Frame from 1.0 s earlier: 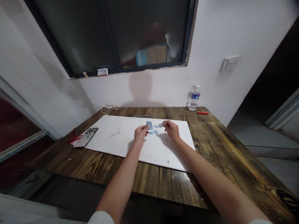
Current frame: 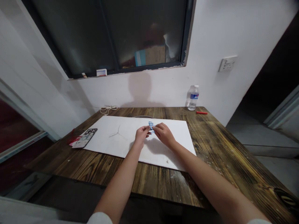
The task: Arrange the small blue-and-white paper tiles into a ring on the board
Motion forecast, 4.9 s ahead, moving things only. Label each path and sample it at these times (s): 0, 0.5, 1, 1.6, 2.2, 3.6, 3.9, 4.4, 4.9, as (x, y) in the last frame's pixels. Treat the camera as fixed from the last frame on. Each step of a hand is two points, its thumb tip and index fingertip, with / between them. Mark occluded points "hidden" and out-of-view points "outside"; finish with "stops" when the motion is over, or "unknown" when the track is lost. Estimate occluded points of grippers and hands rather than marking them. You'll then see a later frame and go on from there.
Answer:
right hand: (154, 130)/(150, 128) (156, 128)/(153, 124) (156, 135)/(154, 135) (156, 133)/(154, 131) (156, 135)/(153, 134) (154, 133)/(155, 130) (155, 136)/(155, 134) (158, 132)/(157, 134) (155, 129)/(155, 130)

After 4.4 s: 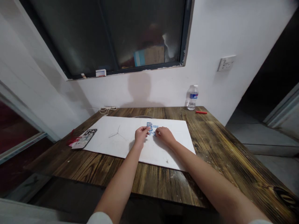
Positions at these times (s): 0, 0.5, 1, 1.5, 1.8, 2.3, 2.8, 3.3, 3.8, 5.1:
stack of blue-and-white paper tiles: (149, 126) (151, 128) (154, 129) (147, 124) (143, 121) (143, 122) (144, 122) (144, 123) stops
blue-and-white paper tile: (154, 133) (154, 133) (154, 133) (154, 133) (154, 133) (154, 133) (154, 133) (156, 130) (153, 125) (155, 123)
left hand: (151, 127)/(149, 129) (152, 129)/(150, 130) (156, 131)/(153, 132) (149, 125)/(146, 126) (144, 123)/(142, 124) (145, 123)/(143, 125) (146, 123)/(144, 125) (146, 124)/(144, 126) stops
right hand: (157, 133)/(156, 134) (154, 130)/(155, 131) (155, 128)/(157, 129) (154, 134)/(156, 132) (155, 135)/(157, 135) (158, 135)/(158, 136) (159, 135)/(157, 134) (159, 131)/(155, 131) (153, 125)/(151, 122) (153, 122)/(154, 122)

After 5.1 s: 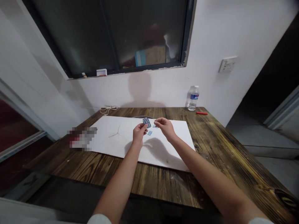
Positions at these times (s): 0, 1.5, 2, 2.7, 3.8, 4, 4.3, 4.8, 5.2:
stack of blue-and-white paper tiles: (147, 123) (146, 123) (149, 124) (144, 122) (140, 122) (140, 123) (141, 123) stops
blue-and-white paper tile: (150, 133) (152, 131) (151, 124) hidden hidden hidden hidden hidden hidden
blue-and-white paper tile: (145, 133) (145, 133) (145, 133) (145, 133) (145, 133) (145, 133) (146, 136) stops
left hand: (148, 124)/(146, 126) (147, 124)/(145, 126) (153, 126)/(150, 128) (146, 124)/(145, 125) (142, 123)/(140, 125) (142, 123)/(140, 125) (143, 123)/(141, 125) (144, 124)/(142, 125) (145, 124)/(143, 126)
right hand: (154, 122)/(155, 122) (155, 133)/(152, 134) (153, 127)/(150, 127) (151, 129)/(146, 125) (147, 139)/(148, 139) (145, 143)/(145, 135) (146, 141)/(146, 137) (147, 141)/(146, 133) (149, 139)/(149, 137)

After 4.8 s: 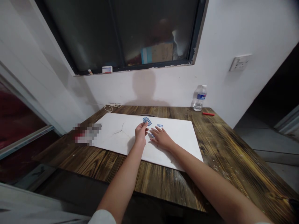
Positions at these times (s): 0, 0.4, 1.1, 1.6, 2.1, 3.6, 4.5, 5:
blue-and-white paper tile: (152, 136) (151, 137) (150, 137) (150, 138) (150, 138) (150, 139) (155, 135) (159, 126)
right hand: (151, 139)/(150, 131) (153, 137)/(152, 136) (153, 139)/(153, 139) (153, 139)/(154, 139) (154, 139)/(153, 139) (154, 140)/(154, 140) (156, 133)/(154, 133) (158, 125)/(157, 122)

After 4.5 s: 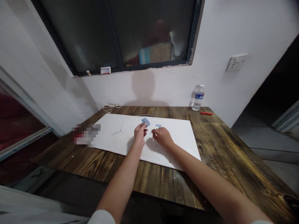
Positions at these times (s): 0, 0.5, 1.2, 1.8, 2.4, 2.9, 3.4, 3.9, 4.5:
stack of blue-and-white paper tiles: (146, 122) (150, 124) (155, 123) (149, 121) (150, 121) stops
blue-and-white paper tile: (153, 135) (157, 126) (156, 125) hidden hidden hidden hidden hidden hidden
blue-and-white paper tile: (158, 126) (158, 126) (158, 126) (158, 126) (157, 130) (157, 133) (157, 133) (158, 132) (162, 130)
left hand: (147, 122)/(145, 124) (152, 125)/(150, 126) (156, 125)/(154, 127) (151, 123)/(149, 124) stops
right hand: (155, 133)/(152, 133) (157, 125)/(155, 122) (155, 123)/(159, 126) (159, 127)/(160, 124) (158, 133)/(159, 133) (160, 133)/(159, 133) (160, 134)/(160, 135) (161, 133)/(158, 132) (163, 131)/(160, 131)

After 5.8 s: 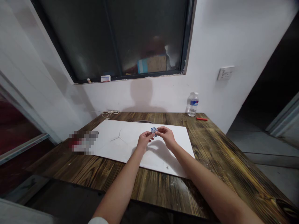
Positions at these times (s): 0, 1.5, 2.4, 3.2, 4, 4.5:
stack of blue-and-white paper tiles: (154, 131) (166, 142) (164, 140) (165, 141) (169, 143) (168, 144)
left hand: (155, 134)/(153, 136) (169, 143)/(167, 145) (167, 141)/(166, 143) (169, 143)/(165, 143) (171, 147)/(167, 146) (172, 149)/(171, 146)
right hand: (155, 133)/(157, 129) (167, 145)/(170, 147) (172, 140)/(175, 144) (168, 144)/(168, 145) (170, 145)/(171, 144) (170, 147)/(172, 145)

